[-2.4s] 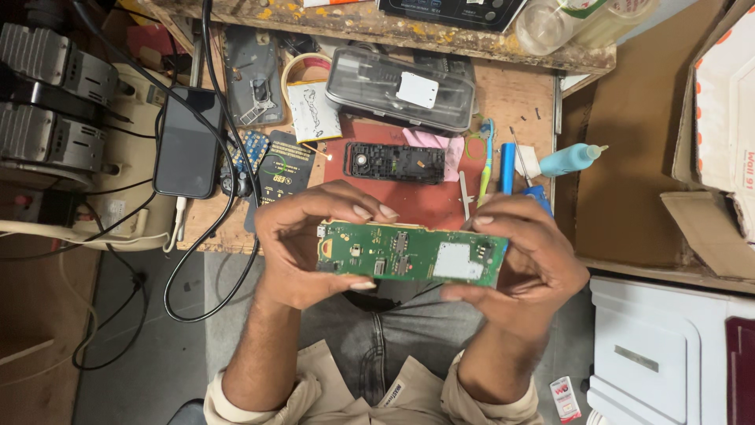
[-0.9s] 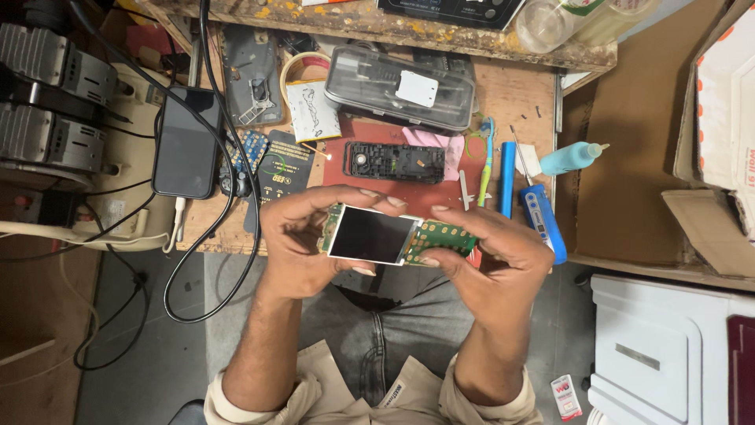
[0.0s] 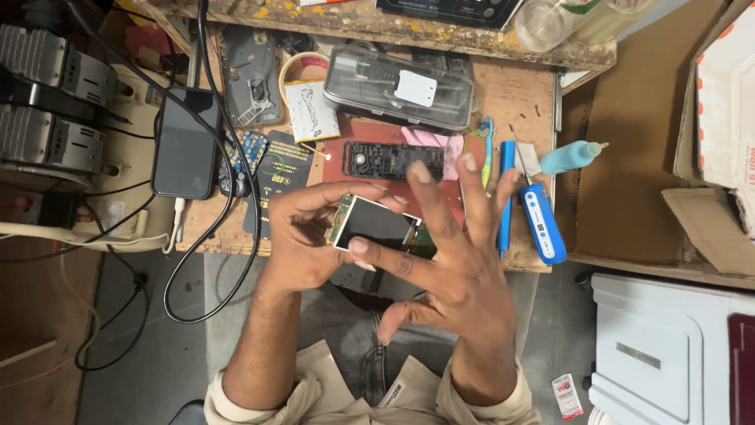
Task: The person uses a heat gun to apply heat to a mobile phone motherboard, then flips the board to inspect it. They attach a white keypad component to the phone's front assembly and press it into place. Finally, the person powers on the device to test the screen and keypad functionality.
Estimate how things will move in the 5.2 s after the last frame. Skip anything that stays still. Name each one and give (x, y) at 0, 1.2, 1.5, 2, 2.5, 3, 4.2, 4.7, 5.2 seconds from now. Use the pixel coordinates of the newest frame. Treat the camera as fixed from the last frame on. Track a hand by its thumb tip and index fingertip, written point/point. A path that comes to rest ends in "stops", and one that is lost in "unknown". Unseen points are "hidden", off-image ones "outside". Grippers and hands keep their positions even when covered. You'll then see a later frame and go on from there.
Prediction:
green phone circuit board with screen: (399, 233) (481, 186) (425, 201) (366, 184) (370, 194) (383, 192) (381, 182) stops
left hand: (377, 249)/(377, 190) (378, 191)/(370, 134) (374, 201)/(388, 148) (358, 171)/(353, 162) (374, 172)/(377, 160) (383, 186)/(389, 161) stops
right hand: (379, 334)/(356, 237) (474, 209)/(483, 173) (428, 225)/(426, 191) (421, 174)/(421, 159) (425, 162)/(432, 156) (434, 168)/(433, 156) (414, 181)/(410, 165) (408, 181)/(405, 170) (404, 179)/(404, 171)

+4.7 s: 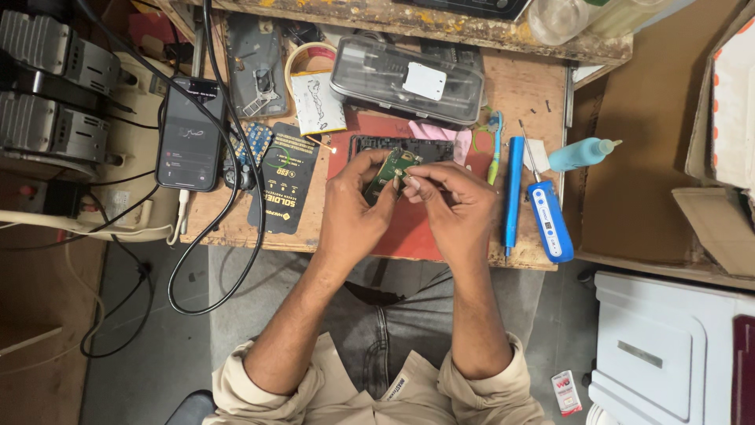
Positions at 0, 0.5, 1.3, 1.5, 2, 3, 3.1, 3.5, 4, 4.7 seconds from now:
green phone circuit board with screen: (389, 177) (389, 177) (396, 177) (396, 177) (396, 177) (399, 179) (401, 179) (406, 181) (401, 183) (343, 174)
left hand: (393, 180)/(393, 155) (394, 181)/(393, 156) (389, 168)/(396, 162) (391, 168)/(395, 161) (388, 169)/(393, 162) (389, 170)/(392, 159) (390, 171)/(394, 162) (395, 177)/(398, 166) (391, 174)/(396, 163) (329, 156)/(339, 158)
right hand: (415, 177)/(412, 166) (411, 175)/(411, 166) (401, 179)/(401, 168) (400, 180)/(402, 167) (398, 180)/(401, 167) (405, 185)/(419, 158) (404, 185)/(419, 158) (407, 188)/(423, 164) (412, 190)/(421, 160) (372, 210)/(357, 188)

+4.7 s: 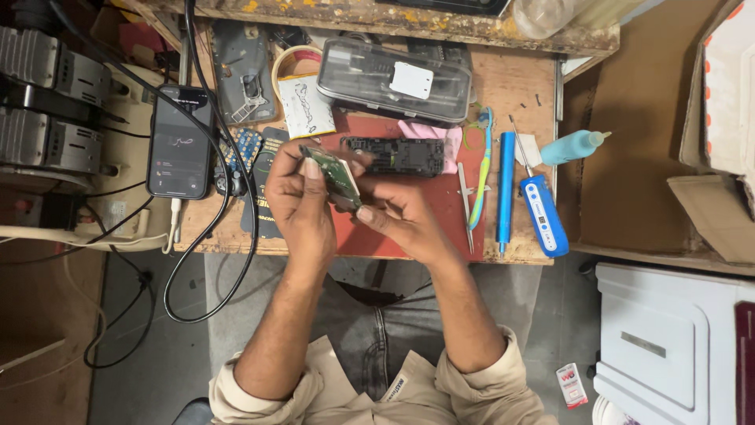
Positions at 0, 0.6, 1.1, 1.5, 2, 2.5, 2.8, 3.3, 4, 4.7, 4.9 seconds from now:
green phone circuit board with screen: (334, 177) (464, 151) (467, 162) (393, 184) (391, 188) (393, 194) (392, 184) (371, 170) (339, 150) stops
left hand: (318, 159)/(328, 161) (376, 181)/(363, 122) (374, 187)/(343, 126) (359, 208)/(349, 143) (360, 213)/(351, 147) (366, 216)/(360, 150) (350, 160)/(357, 141) (344, 161)/(337, 129) (354, 166)/(350, 153) stops
right hand: (364, 211)/(349, 190) (465, 181)/(473, 144) (462, 190)/(477, 144) (407, 214)/(416, 162) (402, 223)/(408, 165) (413, 195)/(409, 169) (414, 187)/(413, 170) (400, 187)/(394, 171) (425, 84)/(434, 56) (396, 98)/(407, 69) (396, 92)/(408, 71)

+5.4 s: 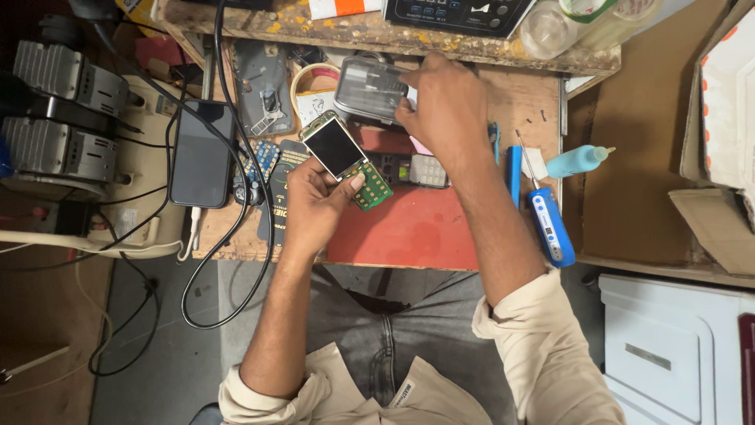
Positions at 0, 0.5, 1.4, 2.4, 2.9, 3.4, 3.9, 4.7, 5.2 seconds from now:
green phone circuit board with screen: (347, 161) (348, 163) (392, 178) (362, 159) (373, 159) (371, 159) (376, 159) (381, 165) (379, 167)
white keypad dome sheet: (414, 97) (417, 115) (422, 149) (440, 187) (440, 194) (434, 191) (407, 201) (398, 203) (422, 197)
left hand: (361, 177)/(356, 163) (361, 179)/(357, 164) (401, 201)/(402, 173) (377, 178)/(372, 153) (384, 184)/(378, 155) (385, 183)/(372, 138) (386, 200)/(383, 144) (389, 211)/(385, 149) (385, 206)/(385, 149)
right hand: (404, 103)/(406, 81) (409, 105)/(413, 102) (433, 154)/(432, 150) (447, 193)/(454, 192) (457, 184)/(472, 181) (449, 184)/(461, 167) (426, 191)/(430, 177) (417, 193)/(423, 180) (440, 190)/(447, 177)

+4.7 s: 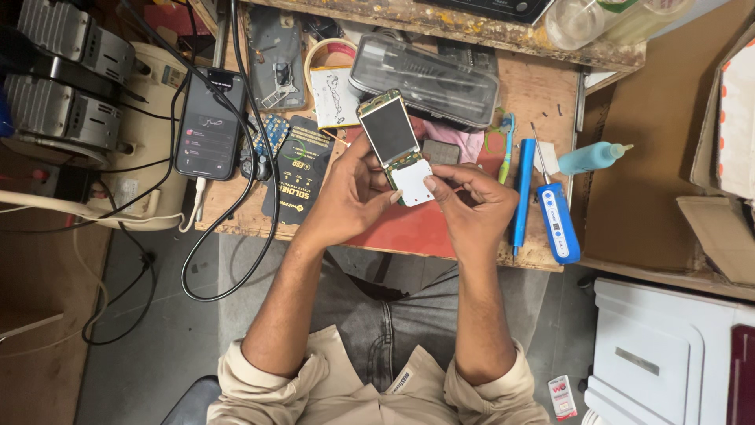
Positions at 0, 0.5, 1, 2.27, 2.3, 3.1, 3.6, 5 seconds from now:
green phone circuit board with screen: (395, 146) (393, 149) (390, 149) (394, 151) (394, 151) (389, 148) (377, 148) (391, 150)
white keypad dome sheet: (414, 183) (440, 178) (441, 166) (404, 187) (404, 187) (419, 182) (429, 202) (403, 191)
left hand: (400, 195)/(401, 130) (396, 189)/(401, 130) (396, 187)/(392, 124) (393, 200)/(398, 130) (393, 200)/(397, 130) (388, 184)/(395, 130) (387, 175)/(389, 126) (382, 191)/(397, 129)
right hand: (429, 178)/(436, 165) (453, 176)/(461, 163) (455, 174)/(460, 156) (419, 191)/(425, 171) (419, 191)/(425, 171) (434, 188)/(438, 165) (440, 193)/(446, 194) (416, 194)/(425, 167)

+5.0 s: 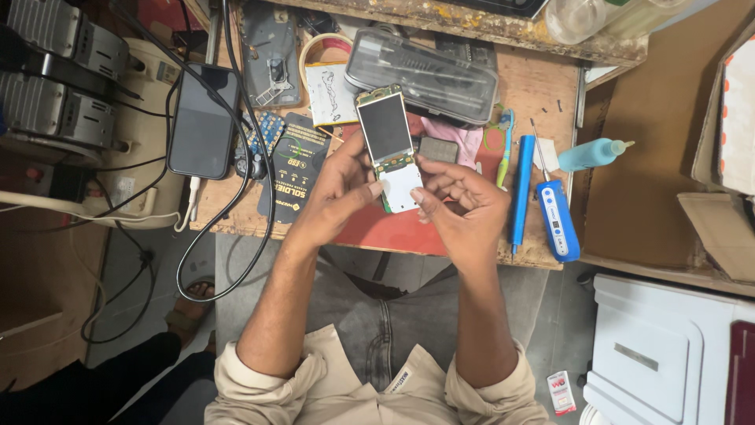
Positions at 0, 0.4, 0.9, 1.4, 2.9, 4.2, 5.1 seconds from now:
green phone circuit board with screen: (389, 148) (391, 149) (389, 148) (390, 148) (371, 139) (372, 143) (382, 141)
white keypad dome sheet: (402, 189) (400, 187) (411, 185) (400, 188) (427, 206) (434, 202) (409, 187)
left hand: (381, 190)/(395, 126) (386, 194)/(396, 127) (387, 195)/(396, 130) (385, 197)/(400, 128) (379, 175)/(380, 115) (382, 177)/(383, 125) (387, 189)/(391, 123)
right hand: (415, 192)/(425, 164) (413, 191)/(421, 171) (425, 189)/(432, 171) (413, 191)/(422, 171) (441, 194)/(448, 190) (445, 202)/(457, 194) (424, 185)/(428, 172)

